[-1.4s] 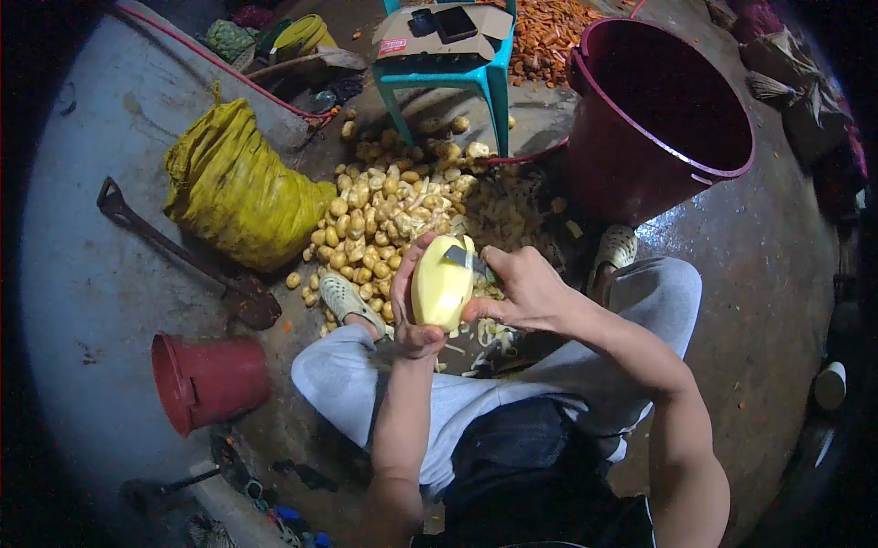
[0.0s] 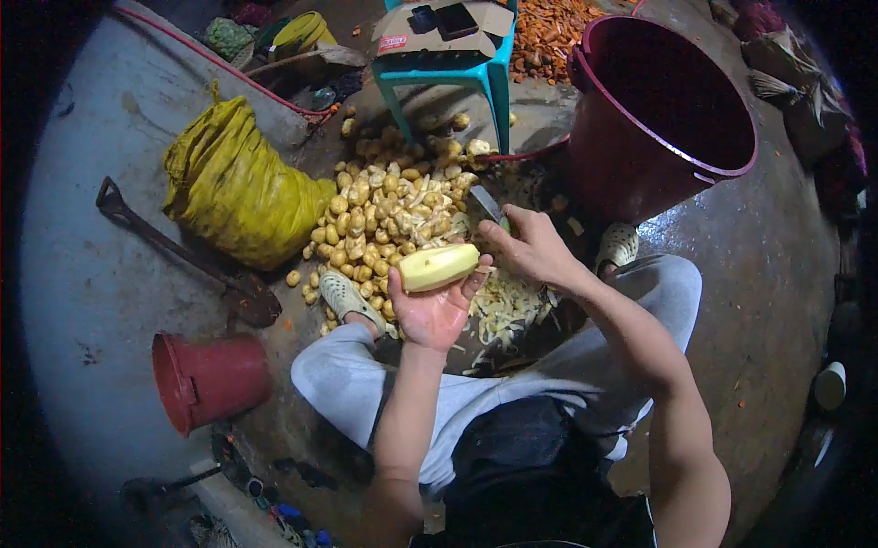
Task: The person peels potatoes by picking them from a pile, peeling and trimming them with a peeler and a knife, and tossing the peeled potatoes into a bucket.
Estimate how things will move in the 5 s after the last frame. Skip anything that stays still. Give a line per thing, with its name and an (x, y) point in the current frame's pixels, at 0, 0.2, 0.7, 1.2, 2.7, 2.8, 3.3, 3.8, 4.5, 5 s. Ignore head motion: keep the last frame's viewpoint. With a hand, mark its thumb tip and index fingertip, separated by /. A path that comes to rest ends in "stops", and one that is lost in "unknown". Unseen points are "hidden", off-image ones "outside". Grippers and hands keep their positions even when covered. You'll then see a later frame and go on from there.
large peeled potato: (439, 267) (437, 265) (428, 265) (435, 277) (442, 274) (441, 273) (441, 258) (420, 262) (420, 262) (404, 266)
green-handled knife: (494, 212) (487, 218) (490, 217) (477, 242) (463, 268) (463, 269) (459, 280) (490, 227) (476, 240) (489, 232)
left hand: (383, 269)/(442, 235) (385, 265)/(440, 238) (379, 264)/(445, 241) (393, 291)/(433, 249) (449, 318)/(420, 245) (450, 315)/(418, 244) (448, 300)/(419, 243) (367, 272)/(419, 238) (370, 275)/(428, 241) (363, 278)/(417, 247)
right hand: (481, 233)/(502, 235) (475, 241)/(494, 237) (481, 233)/(498, 237) (459, 285)/(478, 258) (454, 322)/(493, 284) (454, 316)/(496, 282) (457, 294)/(495, 283) (495, 211)/(506, 260) (462, 269)/(468, 254) (495, 253)/(496, 240)

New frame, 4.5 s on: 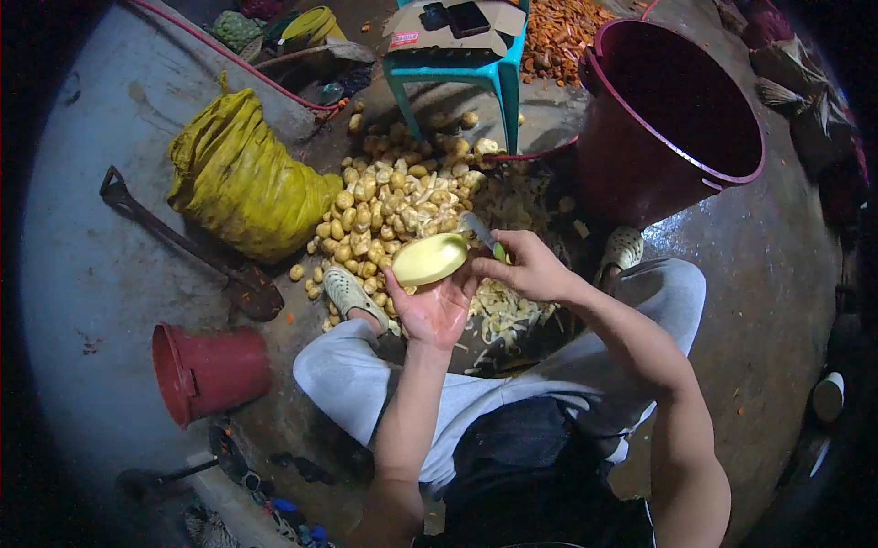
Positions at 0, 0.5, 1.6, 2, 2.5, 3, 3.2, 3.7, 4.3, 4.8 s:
large peeled potato: (429, 259) (413, 262) (449, 277) (430, 275) (415, 273) (384, 282) (369, 279) (393, 265) (414, 262) (459, 264)
green-handled knife: (487, 238) (499, 230) (479, 273) (476, 252) (485, 246) hidden hidden hidden hidden hidden
green vegetable peeler: hidden hidden hidden hidden hidden hidden hidden hidden (535, 228) (484, 262)
left hand: (379, 270)/(438, 238) (371, 273)/(426, 243) (441, 307)/(437, 258) (416, 309)/(417, 252) (387, 314)/(404, 248) (357, 286)/(383, 258) (343, 283)/(376, 258) (374, 255)/(391, 247) (389, 246)/(413, 243) (437, 241)/(457, 236)
right hand: (473, 267)/(478, 252) (504, 251)/(506, 239) (485, 281)/(496, 267) (495, 258)/(497, 253) (498, 251)/(501, 244) (537, 226)/(542, 222) (541, 265)/(550, 259) (537, 267)/(553, 249) (542, 229)/(548, 213) (491, 265)/(505, 226)

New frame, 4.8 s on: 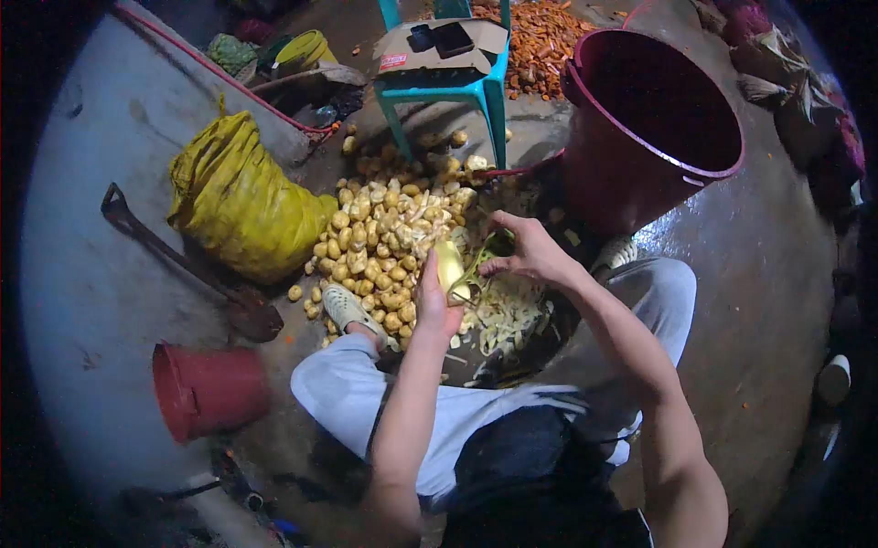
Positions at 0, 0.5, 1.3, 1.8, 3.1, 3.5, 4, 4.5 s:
large peeled potato: (451, 273) (459, 281) (469, 286) (455, 280) (465, 290) stops
green vegetable peeler: (475, 267) (493, 230) (498, 234) (485, 277) (500, 237) (493, 247) (482, 284) (481, 290)
left hand: (430, 251)/(449, 246) (444, 255)/(468, 251) (456, 255)/(477, 258) (438, 252)/(462, 252) (452, 261)/(476, 261) (457, 263)/(481, 264) (446, 258)/(468, 257) (447, 262)/(472, 263)
right hand: (481, 270)/(493, 233) (510, 226)/(514, 197) (519, 222)/(514, 199) (499, 274)/(501, 243) (515, 228)/(518, 203) (512, 238)/(514, 206) (500, 274)/(496, 245) (499, 288)/(492, 258)

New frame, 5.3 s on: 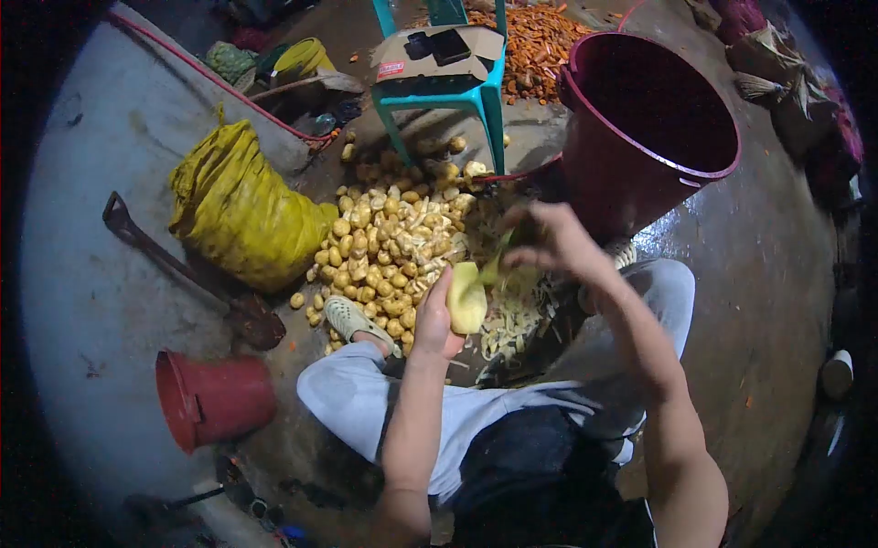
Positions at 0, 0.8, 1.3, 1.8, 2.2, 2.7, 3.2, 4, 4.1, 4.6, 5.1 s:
large peeled potato: (466, 297) (466, 308) (471, 312) (454, 293) (453, 300) (454, 299) (463, 297) (448, 298) (460, 309) (446, 300) (456, 301)
green vegetable peeler: (494, 263) (495, 248) (496, 251) (476, 296) (489, 256) (484, 282) (476, 318) (472, 302) (476, 284) (476, 298) (475, 308)
left hand: (445, 268)/(470, 266) (462, 279)/(480, 278) (460, 276)/(480, 284) (430, 266)/(456, 266) (436, 269)/(458, 269) (438, 268)/(469, 267) (446, 271)/(470, 270) (430, 267)/(455, 261) (442, 275)/(464, 274) (433, 271)/(460, 264) (444, 269)/(464, 266)
right hand: (513, 249)/(509, 224) (519, 240)/(512, 214) (520, 239)/(516, 207) (494, 293)/(489, 259) (505, 248)/(509, 216) (505, 272)/(499, 244) (505, 298)/(489, 277) (502, 298)/(485, 265) (507, 274)/(496, 241) (504, 288)/(490, 262) (506, 297)/(486, 265)

